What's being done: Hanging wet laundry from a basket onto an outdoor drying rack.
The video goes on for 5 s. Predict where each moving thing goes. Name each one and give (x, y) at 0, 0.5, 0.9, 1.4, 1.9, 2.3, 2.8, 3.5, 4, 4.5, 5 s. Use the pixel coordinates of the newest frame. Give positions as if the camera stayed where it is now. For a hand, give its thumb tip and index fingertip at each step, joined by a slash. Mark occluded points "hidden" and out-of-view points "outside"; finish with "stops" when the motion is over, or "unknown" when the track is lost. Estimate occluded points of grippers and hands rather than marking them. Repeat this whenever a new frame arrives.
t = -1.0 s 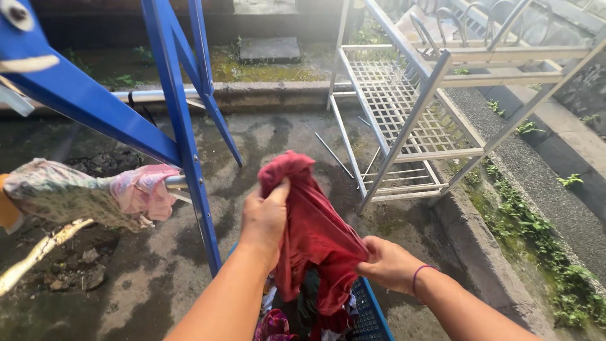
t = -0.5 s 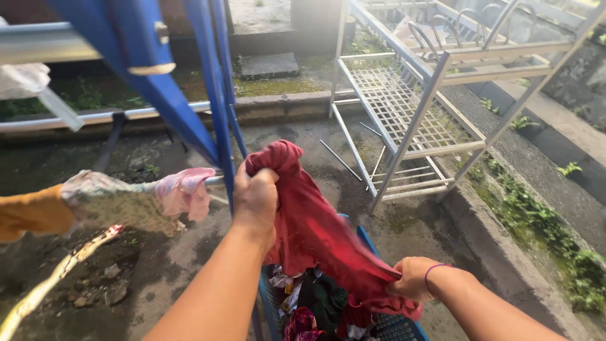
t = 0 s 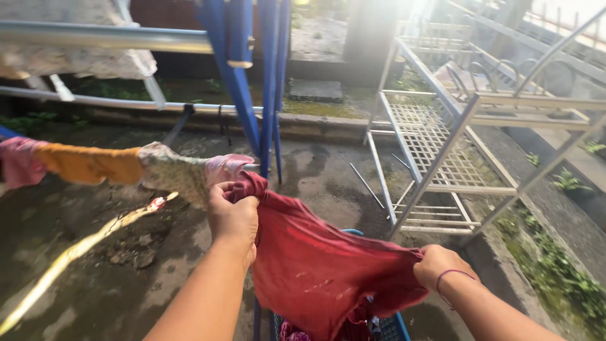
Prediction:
red t-shirt: (322, 267) (291, 293) (221, 299) (132, 271) (23, 267) outside outside outside outside (4, 59) (53, 67)
left hand: (257, 196)/(242, 183) (174, 259)/(163, 248) (69, 272)/(63, 260) outside outside outside outside outside outside outside outside
right hand: (423, 268)/(414, 257) (400, 236)/(403, 235) (333, 238)/(337, 230) (273, 192)/(265, 190) (146, 208)/(127, 145) (108, 166)/(75, 94) (68, 104)/(19, 21) (9, 19)/outside outside outside outside

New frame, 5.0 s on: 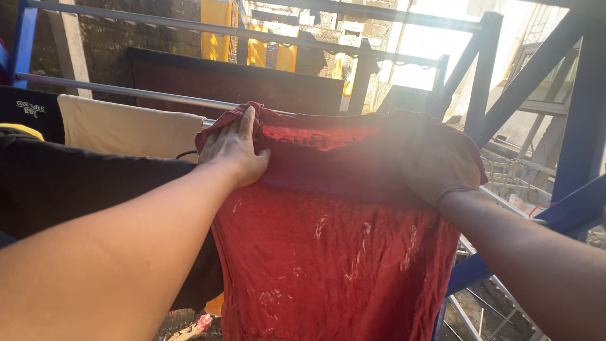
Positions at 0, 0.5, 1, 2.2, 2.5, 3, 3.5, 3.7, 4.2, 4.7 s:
red t-shirt: (339, 227) (337, 233) (339, 259) (320, 270) (311, 262) (310, 267) (305, 255) (306, 255) (312, 270) (308, 256)
left hand: (270, 153)/(245, 105) (276, 165)/(259, 128) (272, 184)/(259, 185) (219, 186)/(185, 189) (203, 198)/(198, 213) (180, 165)/(179, 178) (188, 158)/(180, 169) (190, 167)/(178, 171) (213, 194)/(180, 186) (219, 222)/(195, 226)
right hand: (401, 156)/(403, 125) (410, 165)/(415, 139) (402, 204)/(408, 196) (420, 209)/(442, 195) (420, 227)/(445, 226) (439, 200)/(445, 196) (433, 197)/(434, 192) (438, 198)/(433, 201) (419, 231)/(452, 230) (407, 245)/(398, 236)

